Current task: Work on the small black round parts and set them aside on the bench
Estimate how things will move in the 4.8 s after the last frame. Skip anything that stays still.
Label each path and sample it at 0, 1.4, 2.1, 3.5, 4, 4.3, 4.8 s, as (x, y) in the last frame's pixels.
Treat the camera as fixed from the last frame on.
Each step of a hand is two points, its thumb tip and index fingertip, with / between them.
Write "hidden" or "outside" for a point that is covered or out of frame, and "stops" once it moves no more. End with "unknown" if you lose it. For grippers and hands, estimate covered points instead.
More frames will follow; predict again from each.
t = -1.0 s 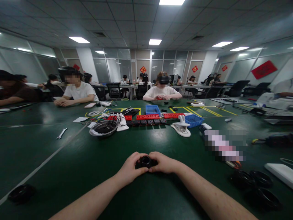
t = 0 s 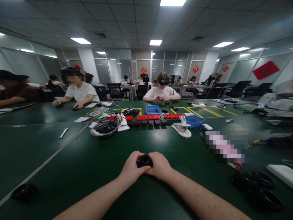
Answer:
left hand: (148, 167)/(145, 159) (149, 169)/(149, 158) (148, 166)/(146, 158) (148, 164)/(144, 155) (148, 167)/(149, 154) (148, 167)/(150, 155) (148, 169)/(148, 157)
right hand: (144, 170)/(149, 163) (150, 173)/(148, 164) (144, 170)/(148, 160) (145, 166)/(149, 160) (150, 172)/(146, 161) stops

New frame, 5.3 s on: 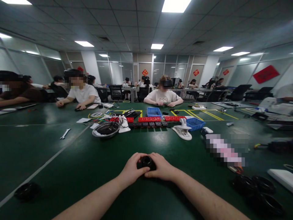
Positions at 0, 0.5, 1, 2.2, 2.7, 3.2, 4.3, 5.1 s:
right hand: (146, 176)/(145, 160) (152, 174)/(149, 166) (149, 176)/(150, 165) (153, 175)/(148, 165) (146, 173)/(151, 165) (152, 176)/(147, 163) (147, 172)/(150, 163) (153, 174)/(149, 165)

